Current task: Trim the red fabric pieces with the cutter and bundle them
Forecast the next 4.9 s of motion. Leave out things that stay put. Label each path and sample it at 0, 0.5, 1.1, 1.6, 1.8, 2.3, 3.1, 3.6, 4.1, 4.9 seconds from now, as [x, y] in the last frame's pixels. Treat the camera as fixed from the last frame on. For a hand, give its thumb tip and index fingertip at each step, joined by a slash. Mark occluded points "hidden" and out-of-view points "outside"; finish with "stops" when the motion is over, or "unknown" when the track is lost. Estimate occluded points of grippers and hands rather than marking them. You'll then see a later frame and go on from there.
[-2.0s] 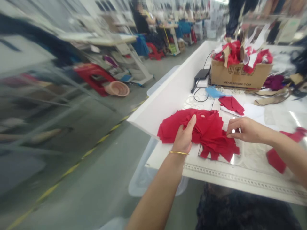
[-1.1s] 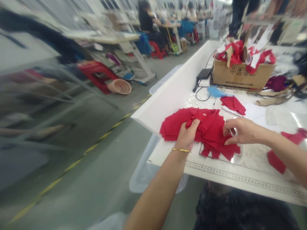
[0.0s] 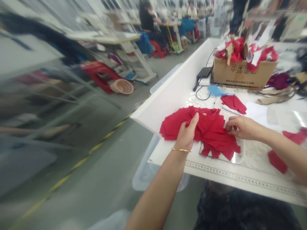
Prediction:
left hand: [199, 112]/[198, 116] [213, 125]/[204, 126] [202, 115]/[199, 117] [208, 118]/[202, 122] [205, 115]/[202, 114] [212, 121]/[207, 121] [211, 121]/[206, 119] [205, 117]/[201, 113] unknown
right hand: [230, 132]/[228, 132] [207, 123]/[205, 125] [227, 127]/[227, 129] [212, 125]/[213, 123] [231, 137]/[229, 137] [211, 120]/[210, 124] [220, 123]/[220, 124] [216, 143]/[215, 137] [207, 123]/[208, 125] [218, 123]/[219, 125]

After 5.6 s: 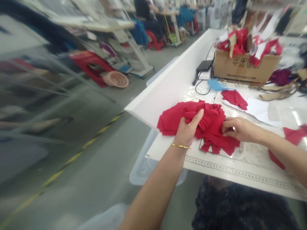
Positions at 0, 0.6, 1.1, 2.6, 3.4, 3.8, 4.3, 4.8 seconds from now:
left hand: [204, 110]/[202, 111] [216, 124]/[208, 119] [213, 116]/[208, 115] [202, 108]/[203, 111] [208, 111]/[206, 111] [203, 109]/[201, 110] [217, 122]/[209, 117] [208, 113]/[205, 114]
right hand: [225, 134]/[226, 135] [207, 118]/[209, 120] [224, 125]/[223, 125] [228, 142]/[226, 141] [225, 136]/[226, 131] [227, 130]/[226, 132] [211, 115]/[212, 119] [223, 125]/[222, 127]

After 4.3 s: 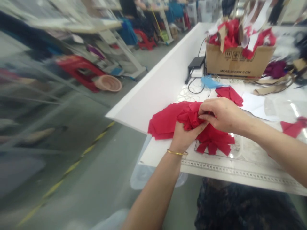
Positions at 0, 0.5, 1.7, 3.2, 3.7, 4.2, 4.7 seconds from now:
left hand: [210, 122]/[202, 117] [201, 113]/[198, 114] [193, 109]/[189, 109] [198, 113]/[194, 112] [207, 118]/[201, 114] [201, 116]/[198, 114] [208, 121]/[205, 117]
right hand: [204, 115]/[206, 119] [218, 124]/[217, 126] [221, 131]/[219, 132] [214, 120]/[217, 121] [210, 116]/[211, 118] [208, 138]/[207, 137] [213, 128]/[215, 130]

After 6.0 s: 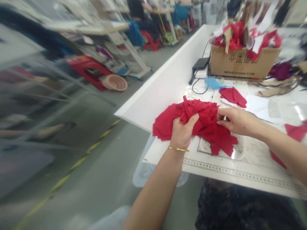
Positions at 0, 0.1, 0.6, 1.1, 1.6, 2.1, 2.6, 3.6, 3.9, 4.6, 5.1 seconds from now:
left hand: [202, 112]/[197, 110] [201, 111]/[195, 109] [201, 113]/[197, 112] [205, 116]/[202, 115] [206, 114]/[203, 115] [208, 115]/[203, 115] [206, 114]/[202, 113] [206, 115]/[204, 114] [206, 118]/[205, 118] [209, 114]/[203, 114] [207, 115]/[207, 120]
right hand: [220, 123]/[221, 125] [222, 124]/[222, 125] [221, 121]/[216, 125] [216, 131]/[216, 126] [219, 125]/[217, 128] [212, 136]/[212, 132] [213, 125]/[211, 128] [210, 135]/[211, 132] [211, 127]/[214, 127] [233, 135]/[231, 136] [208, 112]/[206, 116]

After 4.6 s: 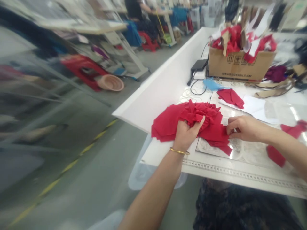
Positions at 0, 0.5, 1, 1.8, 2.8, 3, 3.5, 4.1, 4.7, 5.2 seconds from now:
stack of red fabric pieces: [191, 121] [192, 121] [192, 121] [192, 121] [193, 120] [193, 121] [190, 120] [191, 120] [196, 122] [201, 123]
left hand: [207, 115]/[202, 115] [205, 115]/[205, 121] [208, 116]/[204, 112] [208, 120]/[203, 119] [211, 125]/[207, 120] [206, 118]/[204, 116] [207, 117]/[202, 115] [202, 113]/[198, 112] [230, 151]/[242, 129] [195, 141]/[196, 122]
right hand: [231, 135]/[229, 136] [207, 112]/[205, 117] [215, 125]/[213, 123] [211, 121]/[211, 121] [210, 117]/[208, 120] [211, 123]/[211, 122] [224, 129]/[224, 131] [206, 110]/[206, 114] [264, 119]/[263, 121] [256, 140]/[248, 137]

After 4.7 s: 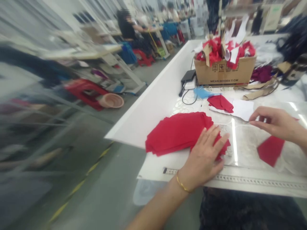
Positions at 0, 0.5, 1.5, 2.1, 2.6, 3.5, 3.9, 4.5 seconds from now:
single red fabric piece: [277, 142] [277, 142] [277, 141] [284, 140] [241, 129] [185, 137] stops
left hand: [221, 158]/[229, 135] [187, 151]/[186, 133] [236, 157]/[244, 154] [265, 152]/[264, 155] [197, 134]/[203, 134] [153, 137]/[158, 138] [152, 134]/[157, 137] [152, 133]/[156, 136]
right hand: [248, 123]/[250, 124] [245, 143]/[238, 141] [285, 131]/[270, 125] [299, 125]/[297, 127] [273, 116]/[266, 115] [218, 132]/[214, 132] [219, 135]/[217, 136] [221, 136]/[221, 139]

